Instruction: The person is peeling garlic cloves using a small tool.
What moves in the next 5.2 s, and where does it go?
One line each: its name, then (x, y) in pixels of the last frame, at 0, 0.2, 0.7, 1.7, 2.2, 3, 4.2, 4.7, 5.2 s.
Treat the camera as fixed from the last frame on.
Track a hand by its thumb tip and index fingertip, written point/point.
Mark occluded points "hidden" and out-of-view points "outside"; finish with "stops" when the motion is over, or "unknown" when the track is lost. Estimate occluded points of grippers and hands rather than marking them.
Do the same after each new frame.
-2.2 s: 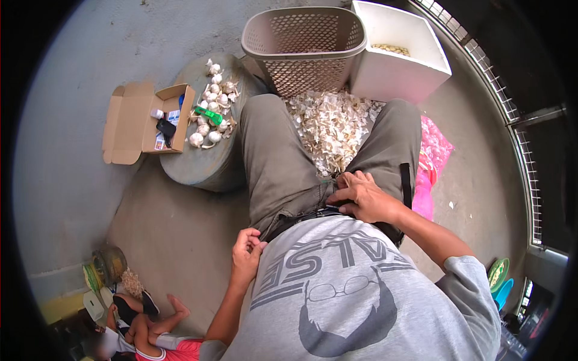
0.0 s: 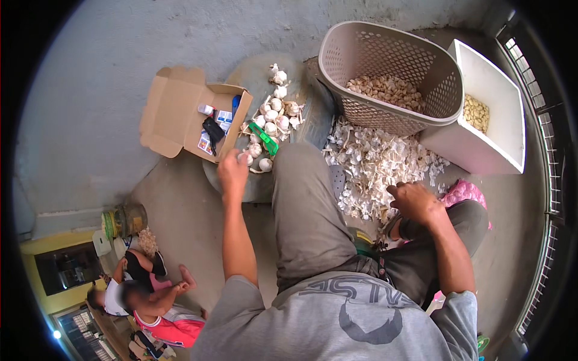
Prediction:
white garlic bulb: (245, 158) (246, 158) (273, 129) (396, 95) (345, 79) (401, 100) (413, 108) (399, 126) (405, 108)
green utility knife: (264, 138) (264, 138) (264, 138) (264, 138) (264, 138) hidden (415, 130) (398, 153) (418, 150)
left hand: (249, 155)/(239, 153) (253, 160)/(244, 157) (281, 140)/(270, 109) (393, 87)/(394, 95) (357, 63)/(360, 73) (414, 87)/(421, 100) (410, 101)/(408, 106) (401, 128)/(398, 131) (393, 92)/(392, 98)
right hand: (395, 204)/(396, 195) (395, 202)/(396, 195) (369, 198)/(362, 180) (388, 111)/(391, 118) (393, 147)/(396, 150) (260, 134)/(253, 114) (416, 139)/(415, 126) (397, 159)/(396, 151) (416, 153)/(415, 142)

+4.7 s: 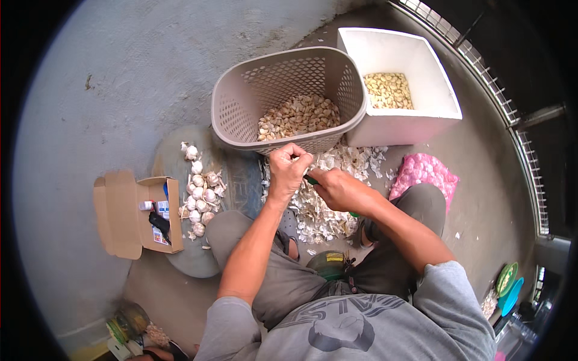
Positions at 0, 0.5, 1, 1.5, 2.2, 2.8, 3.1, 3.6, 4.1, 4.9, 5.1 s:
white garlic bulb: (299, 162) (283, 150) (294, 147) (306, 143) (310, 128) (307, 132) (312, 134) (314, 139) (310, 139) (306, 157) (300, 153)
green utility knife: (316, 182) (336, 166) (324, 163) (334, 158) (339, 147) (327, 143) (335, 156) (344, 146) (330, 132) (321, 139) (333, 139)
left hand: (310, 156)/(309, 159) (282, 129)/(285, 135) (270, 119)/(296, 128) (292, 125)/(308, 140) (314, 139)/(308, 122) (303, 141)/(303, 127) (306, 144)/(306, 128) (322, 148)/(322, 128) (302, 132)/(300, 127) (283, 128)/(308, 141) (274, 129)/(301, 141)
right hand: (318, 187)/(315, 180) (337, 169)/(331, 160) (299, 157)/(305, 162) (312, 150)/(316, 157) (319, 134)/(321, 141) (311, 148)/(312, 145) (315, 148)/(318, 151) (327, 143)/(328, 150) (312, 139)/(320, 128) (311, 144)/(325, 144) (319, 145)/(324, 141)

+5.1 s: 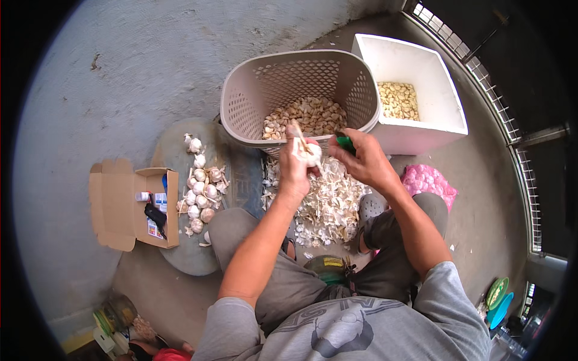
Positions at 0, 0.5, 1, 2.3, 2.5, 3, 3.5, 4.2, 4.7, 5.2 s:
white garlic bulb: (310, 154) (316, 156) (315, 158) (322, 151) (320, 152) (306, 151) (319, 143) (329, 134) (346, 148) (335, 155)
green utility knife: (346, 143) (337, 150) (347, 155) (357, 150) (339, 146) (321, 154) (340, 160) (349, 136) (361, 142) (358, 141)
left hand: (285, 128)/(312, 143) (307, 129)/(323, 147) (300, 124)/(317, 144) (316, 131)/(322, 136) (317, 132)/(315, 141) (305, 129)/(307, 136) (310, 130)/(305, 137) (311, 128)/(324, 128) (335, 142)/(345, 139) (350, 157)/(349, 147)
right hand: (332, 149)/(336, 145) (330, 156)/(336, 149) (349, 162)/(343, 153) (337, 151)/(336, 141) (320, 156)/(322, 136) (308, 162)/(316, 133) (316, 158)/(320, 143) (325, 151)/(332, 123) (356, 114)/(343, 120) (366, 131)/(364, 110)

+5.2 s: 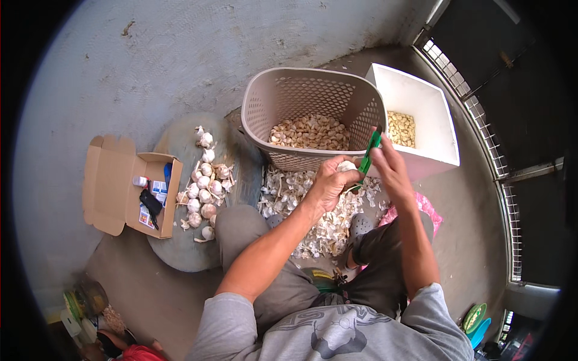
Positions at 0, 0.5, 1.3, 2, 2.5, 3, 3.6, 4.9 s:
white garlic bulb: (346, 168) (344, 166) (345, 174) (345, 172) (341, 214) (339, 215) (333, 195) (331, 156)
green utility knife: (368, 159) (367, 156) (368, 168) (368, 167) (363, 216) (362, 216) (356, 189) (350, 149)
left hand: (360, 172)/(359, 163) (358, 170)/(356, 164) (361, 179)/(359, 172) (360, 180)/(357, 172) (352, 222)/(353, 214) (348, 227)/(350, 218) (349, 198)/(346, 190) (326, 136)/(325, 146)
right hand: (376, 151)/(376, 133) (400, 313)/(405, 310) (396, 326)/(401, 322) (399, 337)/(403, 333) (383, 350)/(386, 347) (389, 339)/(392, 335) (405, 201)/(400, 201) (338, 155)/(334, 150)

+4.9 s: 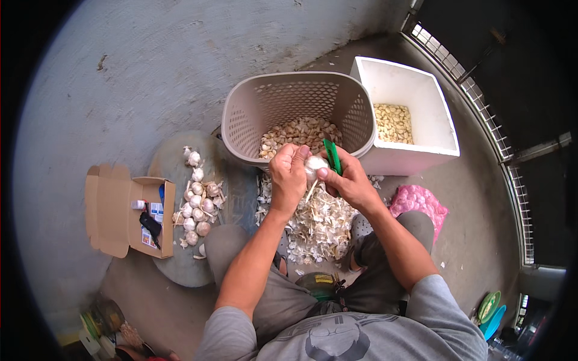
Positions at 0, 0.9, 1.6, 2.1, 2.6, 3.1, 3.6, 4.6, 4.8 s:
white garlic bulb: (315, 167) (331, 156) (335, 163) (329, 170) (327, 158) (324, 162) (324, 158) (313, 170) (319, 168)
green utility knife: (333, 158) (349, 149) (353, 162) (347, 160) (344, 152) (342, 155) (342, 153) (337, 158) (329, 154)
left hand: (307, 146)/(309, 156) (330, 160)/(325, 163) (320, 153)/(321, 169) (323, 184)/(327, 167) (328, 163)/(331, 153) (316, 155)/(322, 153) (304, 149)/(313, 154) (305, 149)/(310, 158) (310, 150)/(315, 156)
right hand: (320, 166)/(318, 160) (332, 153)/(330, 147) (348, 157)/(331, 150) (333, 164)/(323, 158) (331, 157)/(323, 150) (325, 162)/(320, 154) (324, 158)/(323, 150) (318, 170)/(321, 163) (322, 162)/(324, 149)

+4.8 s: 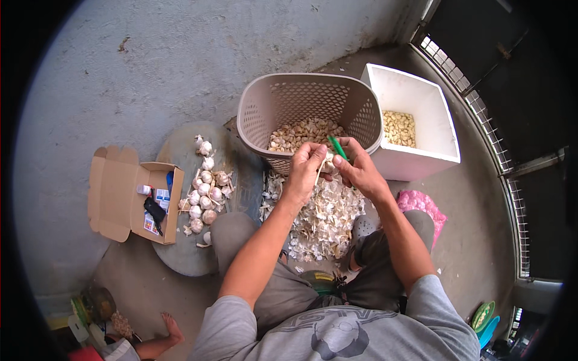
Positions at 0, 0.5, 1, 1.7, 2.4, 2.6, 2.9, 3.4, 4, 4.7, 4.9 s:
green utility knife: (339, 149) (346, 155) (341, 160) (340, 165) (338, 161) (340, 163) (343, 164) (347, 146) (349, 150) (349, 157) (348, 155)
left hand: (322, 144)/(325, 150) (339, 154)/(328, 151) (321, 150)/(330, 157) (324, 154)/(333, 161) (319, 149)/(333, 158) (320, 153)/(329, 159) (328, 152)/(335, 160) (328, 146)/(336, 153) (326, 145)/(332, 158) (330, 148)/(322, 156) (320, 142)/(316, 154)
right hand: (333, 155)/(334, 144) (331, 161)/(335, 153) (323, 167)/(332, 162) (324, 172)/(329, 166) (322, 166)/(326, 162) (323, 168)/(325, 161) (325, 168)/(335, 167) (337, 148)/(337, 148) (333, 155)/(335, 148) (331, 153)/(332, 147) (328, 157)/(334, 147)

